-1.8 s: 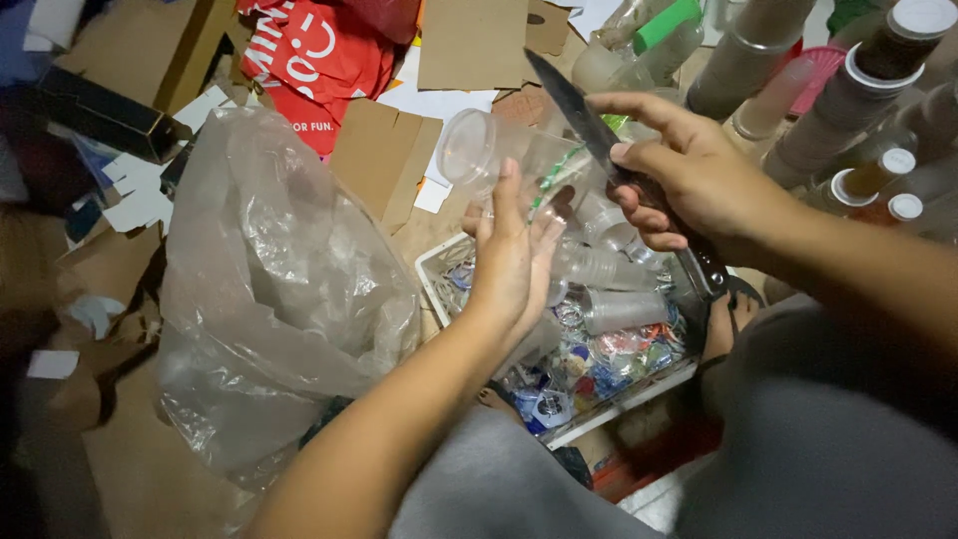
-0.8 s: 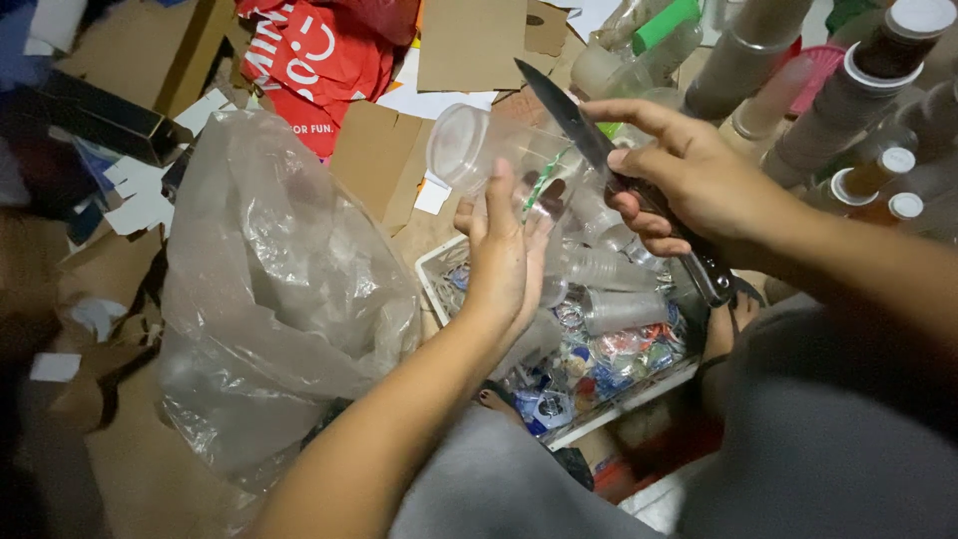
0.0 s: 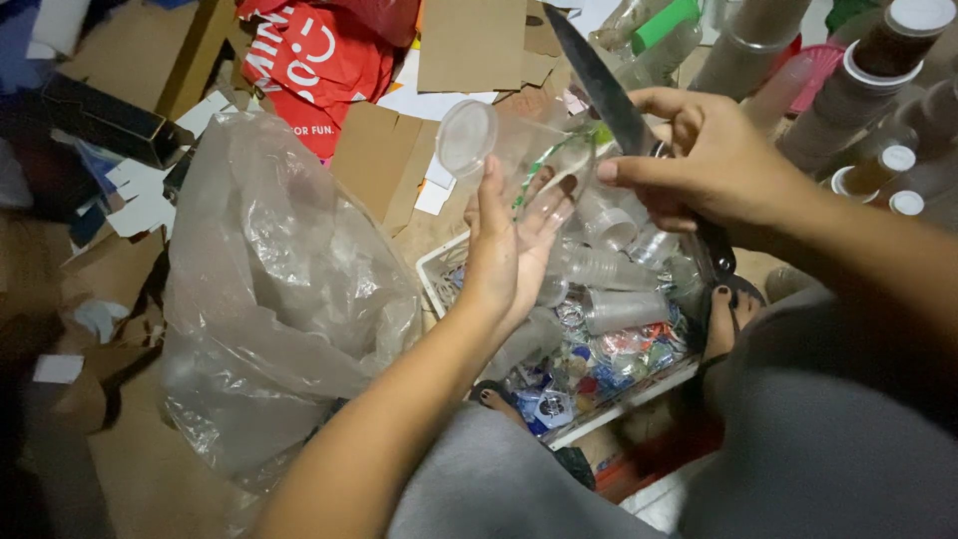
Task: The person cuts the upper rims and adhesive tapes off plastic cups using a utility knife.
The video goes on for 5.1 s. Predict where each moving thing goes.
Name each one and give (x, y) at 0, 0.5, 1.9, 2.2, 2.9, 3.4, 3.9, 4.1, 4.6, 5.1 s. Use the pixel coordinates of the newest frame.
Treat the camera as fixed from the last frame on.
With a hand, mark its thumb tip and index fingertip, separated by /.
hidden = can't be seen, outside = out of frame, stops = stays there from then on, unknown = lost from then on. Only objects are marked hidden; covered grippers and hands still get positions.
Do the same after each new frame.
clear plastic cup: (509, 153) (535, 157) (534, 150) (531, 150) (527, 165) (519, 171) (512, 154) (509, 150) (499, 155) (463, 170)
knife with dark handle: (648, 150) (647, 156) (696, 143) (693, 144) (663, 138) (643, 141) (650, 135) (650, 137) (648, 143) (627, 182)
left hand: (491, 168)/(511, 162) (522, 174)/(534, 176) (523, 174)/(523, 168) (521, 172)/(519, 171) (518, 174)/(521, 179) (515, 175)/(503, 197) (521, 173)/(467, 182) (529, 169)/(463, 178) (534, 164)/(455, 170) (486, 166)/(435, 198)
right hand: (611, 172)/(593, 129) (611, 198)/(614, 175) (617, 175)/(620, 163) (615, 183)/(612, 156) (610, 189)/(613, 162) (599, 183)/(604, 166) (600, 182)/(603, 165) (598, 178)/(603, 165) (597, 180)/(601, 168) (585, 217)/(586, 200)

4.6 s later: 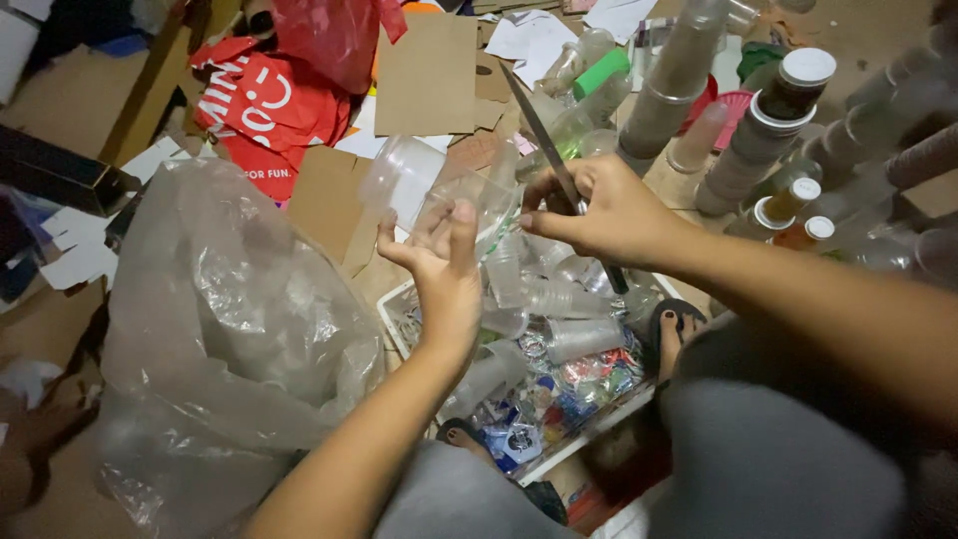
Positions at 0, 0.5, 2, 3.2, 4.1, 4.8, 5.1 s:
clear plastic cup: (436, 201) (407, 212) (447, 197) (454, 193) (443, 189) (447, 183) (467, 189)
knife with dark handle: (570, 189) (555, 224) (557, 223) (561, 212) (589, 225) (601, 240) (587, 226)
left hand: (469, 209)/(397, 214) (427, 210)/(382, 238) (430, 199)/(432, 210) (451, 210)/(431, 206) (439, 226)/(411, 192) (450, 229)/(414, 189) (476, 232)/(425, 207)
right hand: (527, 223)/(531, 212) (519, 256)/(520, 241) (547, 209)/(517, 150) (551, 198)/(519, 139) (576, 211)/(530, 155) (590, 232)/(540, 174) (578, 217)/(535, 152)

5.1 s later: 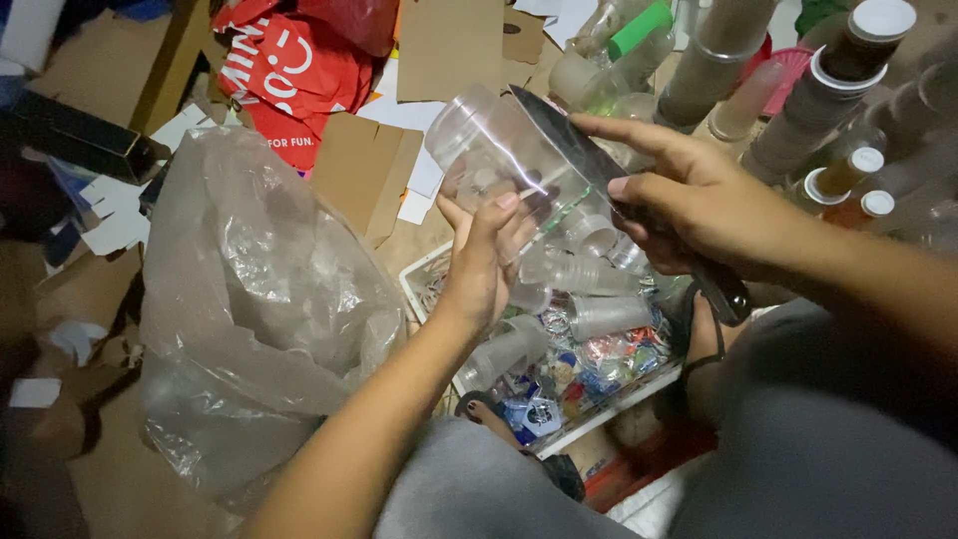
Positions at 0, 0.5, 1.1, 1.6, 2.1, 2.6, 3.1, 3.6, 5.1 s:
clear plastic cup: (497, 159) (490, 163) (484, 169) (469, 166) (482, 167) (474, 165) (479, 163) (478, 167) (530, 205)
knife with dark handle: (626, 198) (624, 196) (615, 201) (613, 203) (616, 202) (615, 198) (619, 194) (612, 200) (633, 175)
left hand: (506, 204)/(452, 179) (507, 206)/(454, 168) (509, 198)/(452, 181) (494, 191)/(436, 176) (508, 195)/(447, 174) (480, 198)/(465, 175) (498, 204)/(443, 174) (492, 197)/(442, 180) (527, 221)/(505, 211)
right hand: (617, 188)/(571, 117) (615, 185)/(569, 114) (602, 184)/(561, 113) (601, 190)/(561, 121) (601, 189)/(561, 120) (602, 187)/(559, 116) (602, 182)/(559, 111) (597, 184)/(555, 121) (610, 215)/(614, 79)

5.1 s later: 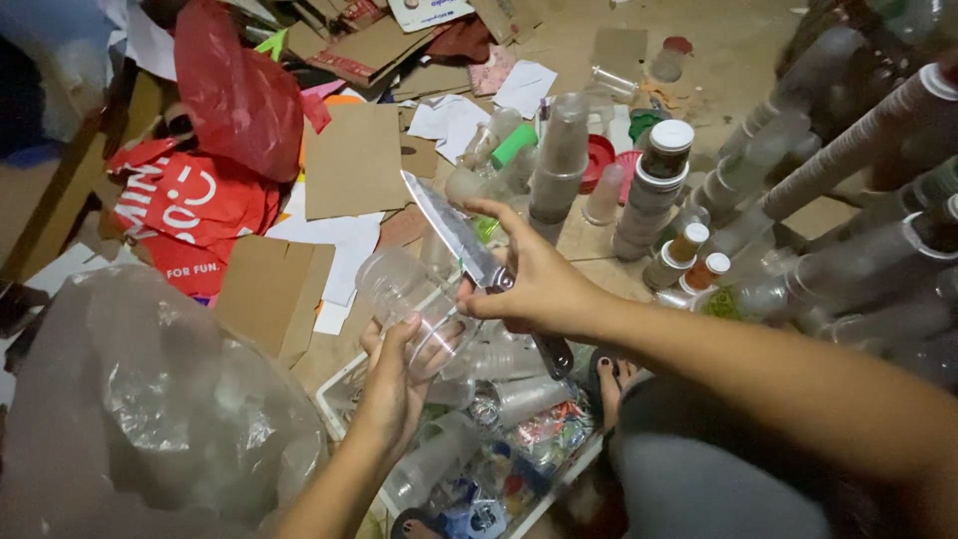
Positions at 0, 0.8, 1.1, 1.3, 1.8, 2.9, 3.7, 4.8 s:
knife with dark handle: (489, 275) (494, 283) (496, 280) (499, 276) (501, 269) (528, 259) (518, 310) (515, 304)
left hand: (410, 322)/(396, 311) (413, 323)/(408, 316) (411, 324)/(407, 321) (411, 324)/(407, 321) (411, 321)/(404, 320) (415, 311)/(393, 310) (406, 300)/(383, 298) (432, 306)/(374, 297)
right hand: (475, 313)/(462, 200) (479, 316)/(460, 206) (478, 312)/(461, 205) (481, 310)/(462, 205) (487, 305)/(471, 196) (495, 273)/(485, 210) (505, 276)/(470, 255) (501, 270)/(461, 241)

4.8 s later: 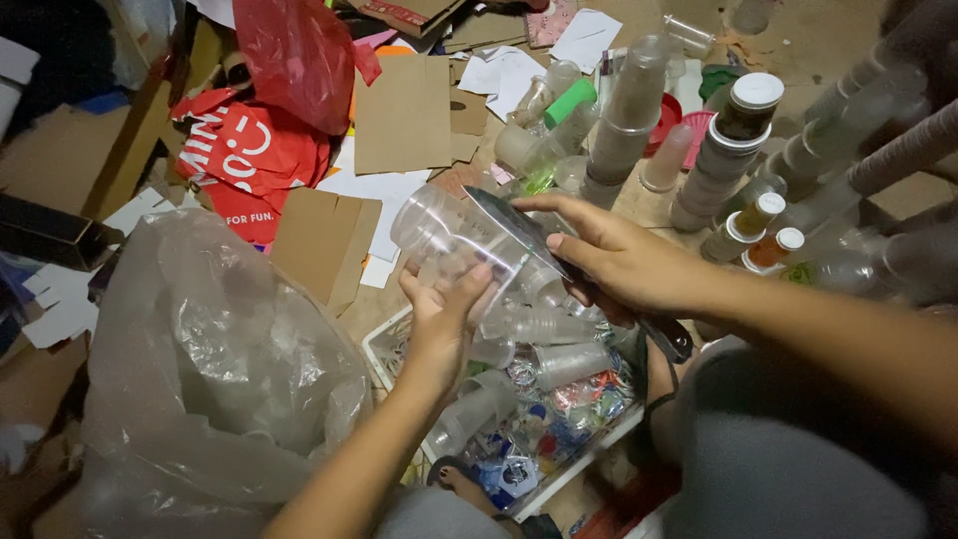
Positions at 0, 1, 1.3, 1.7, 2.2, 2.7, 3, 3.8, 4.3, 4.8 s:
clear plastic cup: (458, 252) (444, 240) (444, 241) (466, 244) (427, 230) (437, 194) (412, 206) (422, 194) (410, 202) (417, 194)
knife with dark handle: (572, 269) (572, 260) (575, 261) (576, 262) (535, 251) (530, 220) (517, 225) (545, 226) (538, 233) (546, 227)
left hand: (486, 265)/(425, 253) (482, 255)/(412, 249) (484, 257)/(412, 249) (514, 273)/(421, 241) (449, 234)/(399, 244) (416, 204)/(429, 204) (401, 207)/(413, 206) (420, 211)/(386, 208) (402, 223)/(386, 214) (427, 221)/(389, 213)
right hand: (560, 233)/(519, 201) (558, 232)/(516, 197) (560, 234)/(518, 196) (560, 233)/(521, 195) (528, 229)/(496, 192) (525, 192)/(495, 156) (511, 196)/(482, 163) (527, 209)/(485, 165) (519, 212)/(479, 166) (527, 203)/(491, 158)

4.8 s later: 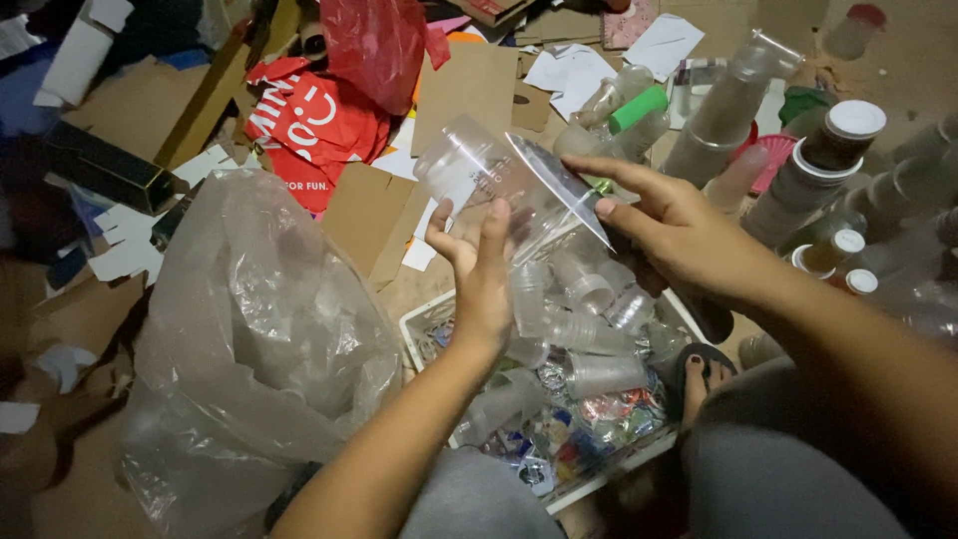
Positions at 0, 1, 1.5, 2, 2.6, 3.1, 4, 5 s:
clear plastic cup: (489, 187) (496, 205) (515, 205) (508, 212) (506, 202) (506, 198) (505, 196) (494, 187)
left hand: (499, 215)/(457, 203) (492, 210)/(472, 216) (512, 213)/(485, 220) (514, 212)/(469, 226) (529, 227)/(479, 216) (532, 226)/(474, 215) (534, 227)/(471, 215) (540, 225)/(467, 201)

